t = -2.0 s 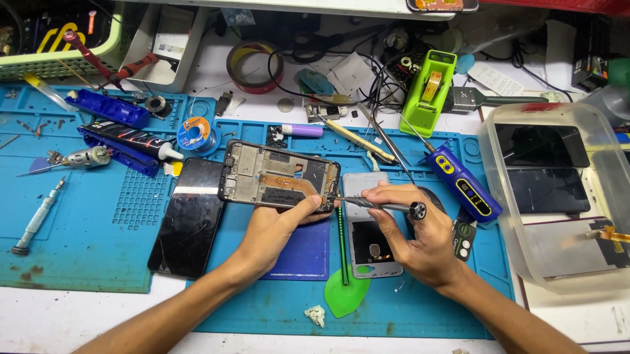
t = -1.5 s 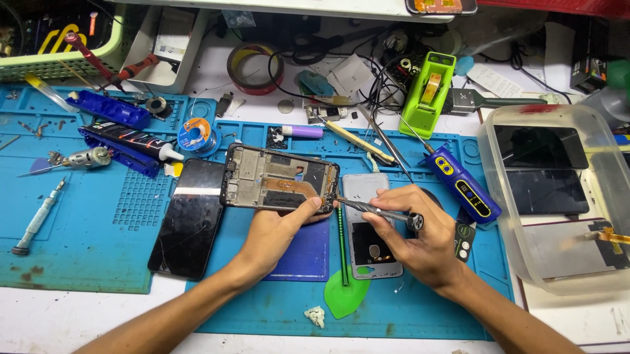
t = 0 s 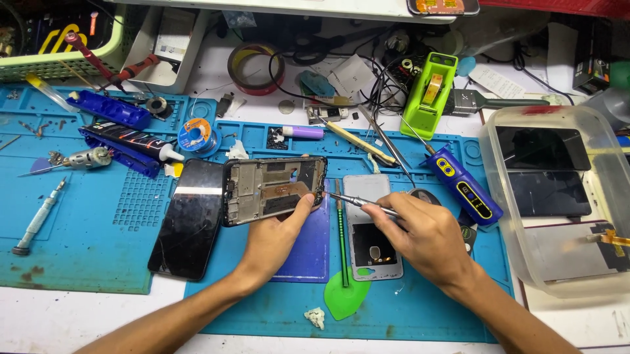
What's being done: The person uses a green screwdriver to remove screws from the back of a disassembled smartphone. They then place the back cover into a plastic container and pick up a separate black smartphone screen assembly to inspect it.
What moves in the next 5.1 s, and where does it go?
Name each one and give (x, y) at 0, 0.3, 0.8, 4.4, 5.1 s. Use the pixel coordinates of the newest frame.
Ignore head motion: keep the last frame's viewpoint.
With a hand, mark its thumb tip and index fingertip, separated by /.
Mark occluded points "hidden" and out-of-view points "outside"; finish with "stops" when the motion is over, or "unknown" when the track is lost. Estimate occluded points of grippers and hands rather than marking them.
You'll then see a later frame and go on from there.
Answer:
right hand: (370, 208)/(375, 210) (370, 213)/(372, 208) (370, 213)/(371, 205) (364, 218)/(358, 208) (363, 223)/(368, 201)

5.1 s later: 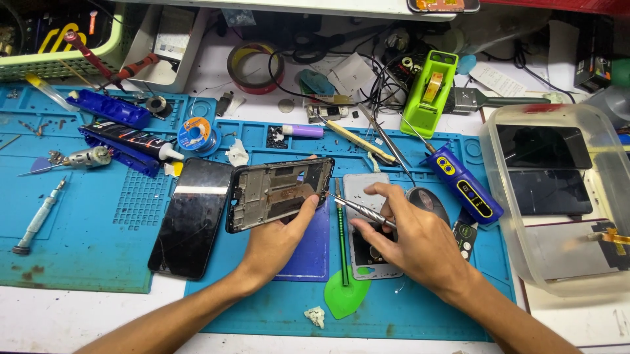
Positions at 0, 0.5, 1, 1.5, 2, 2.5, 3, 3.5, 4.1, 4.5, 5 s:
disassembled smartphone chassis: (280, 193) (273, 184) (270, 178) (275, 179) (275, 179) (289, 173) (304, 175) (326, 171) (330, 174) (316, 168) (314, 166)
silver precision screwdriver: (378, 217) (380, 210) (390, 202) (399, 194) (410, 185) (396, 202) (383, 218) (377, 224) (377, 225) (410, 197) (393, 201)
left hand: (317, 192)/(316, 193) (317, 189)/(316, 193) (318, 191)/(319, 190) (317, 193)/(317, 194) (326, 193)/(325, 196) (317, 213)/(324, 191) (333, 212)/(331, 217) (333, 206)/(337, 205) (334, 215)/(341, 199) (326, 205)/(317, 155) (323, 202)/(307, 150)
right hand: (363, 222)/(368, 199) (374, 215)/(370, 206) (391, 193)/(379, 185) (395, 199)/(380, 184) (402, 184)/(394, 177) (376, 202)/(364, 187) (367, 216)/(359, 195) (363, 227)/(358, 200) (359, 233)/(361, 204) (399, 202)/(379, 173) (382, 212)/(377, 177)

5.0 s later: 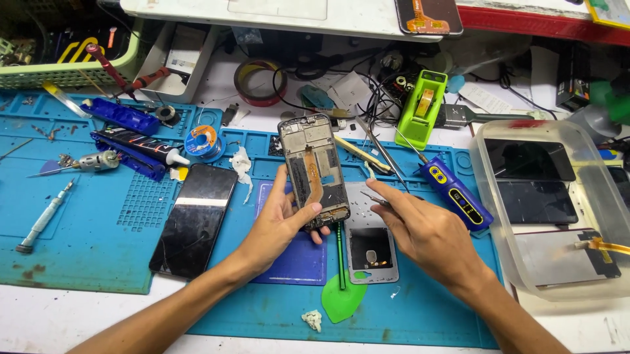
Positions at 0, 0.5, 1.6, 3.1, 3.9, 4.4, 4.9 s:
disassembled smartphone chassis: (314, 171) (317, 177) (314, 190) (304, 186) (314, 221) (303, 276) (313, 289)
silver precision screwdriver: (388, 206) (405, 204) (403, 218) (375, 249) (400, 266) (375, 288) (362, 299)
grey phone back cover: (371, 231) (371, 231) (371, 231) (368, 235) (377, 241) (341, 267) (328, 284)
left hand: (322, 205)/(308, 157) (311, 190)/(318, 170) (311, 194)/(315, 179) (299, 191)/(301, 175) (307, 207)/(323, 199) (314, 192)/(321, 249) (318, 202)/(333, 261)
right hand: (377, 216)/(372, 182) (386, 205)/(384, 182) (394, 216)/(395, 213) (355, 259)/(393, 225) (366, 278)/(402, 227) (352, 308)/(359, 245) (347, 318)/(335, 256)

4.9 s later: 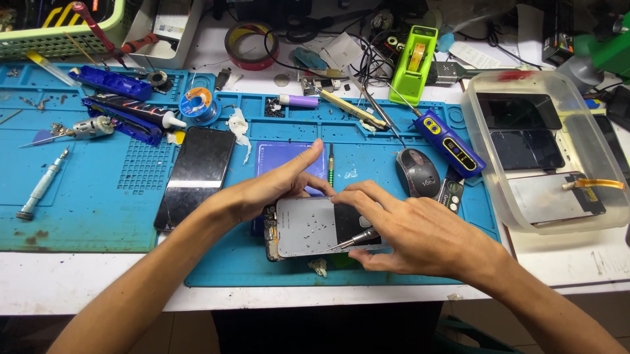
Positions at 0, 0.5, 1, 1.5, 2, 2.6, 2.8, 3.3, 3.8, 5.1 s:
disassembled smartphone chassis: (320, 229) (318, 230) (321, 230) (328, 225) (399, 225) (531, 201) (539, 200) (559, 195) (550, 197) (555, 195)
silver precision screwdriver: (367, 236) (358, 232) (360, 233) (363, 223) (439, 218) (599, 201) (607, 199) (599, 191) (599, 175) (558, 150)
grey phone back cover: (334, 225) (327, 227) (332, 227) (338, 222) (408, 223) (547, 200) (558, 199) (555, 195) stops
left hand: (321, 141)/(337, 206) (324, 148)/(340, 200) (330, 153)/(343, 202) (333, 151)/(346, 200) (430, 146)/(419, 195) outside outside outside outside/(622, 160) (479, 128)/(484, 135)
right hand: (353, 255)/(339, 199) (349, 255)/(329, 197) (357, 257)/(333, 193) (359, 256)/(342, 186) (442, 258)/(438, 199) (582, 240)/(575, 172) (590, 239)/(586, 169) (585, 229)/(581, 165) (589, 221)/(574, 163) (534, 163)/(535, 139)

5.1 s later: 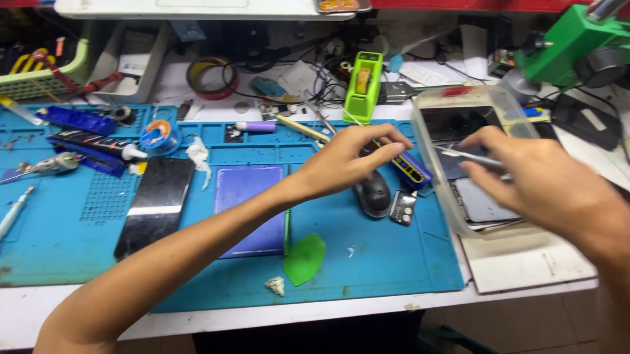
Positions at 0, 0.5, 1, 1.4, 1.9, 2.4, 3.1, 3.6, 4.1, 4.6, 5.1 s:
silver precision screwdriver: (485, 161) (305, 177) (305, 179) (307, 183) (308, 191) (318, 187) hidden hidden hidden hidden (311, 163)
black smartphone with cracked screen: (156, 207) (156, 207) (156, 207) (156, 207) (156, 207) (156, 207) (156, 207) (156, 207) (156, 207) (165, 210) (232, 163)
left hand: (401, 147)/(411, 153) (279, 172)/(283, 162) (286, 185)/(287, 170) (287, 180)/(288, 170) (278, 171)/(277, 168) (295, 161)/(291, 164) (450, 187)/(467, 193) (414, 188)/(419, 173) (220, 167)/(199, 143) (194, 188)/(167, 152) (265, 178)/(261, 124)
right hand: (465, 174)/(466, 152) (308, 186)/(303, 171) (316, 195)/(301, 170) (313, 198)/(299, 173) (311, 203)/(302, 181) (318, 200)/(321, 183) (365, 202)/(368, 192) (353, 203)/(353, 197) (320, 182)/(314, 166) (314, 181)/(311, 165) (283, 202)/(281, 178)

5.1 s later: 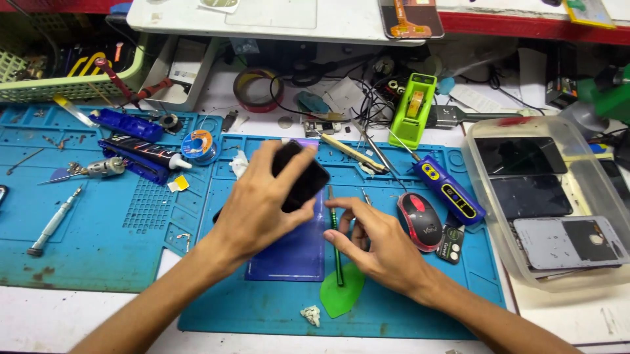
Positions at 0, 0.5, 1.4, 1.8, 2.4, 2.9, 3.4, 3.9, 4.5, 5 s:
black smartphone with cracked screen: (281, 189) (319, 201) (324, 221) (329, 189) (315, 184) (317, 194) (316, 194) (314, 194) (327, 217) (330, 227)
left hand: (311, 204)/(314, 151) (330, 226)/(348, 192) (325, 219)/(329, 181) (317, 193)/(280, 141) (301, 184)/(312, 170) (307, 185)/(318, 171) (307, 187)/(317, 168) (309, 185)/(318, 167) (326, 206)/(338, 184) (328, 215)/(344, 197)
right hand: (329, 233)/(328, 206) (349, 208)/(340, 191) (329, 243)/(326, 209) (353, 208)/(344, 190) (348, 219)/(327, 207) (343, 233)/(323, 226) (342, 240)/(325, 222) (341, 237)/(324, 212) (359, 215)/(350, 178) (371, 194)/(360, 170)

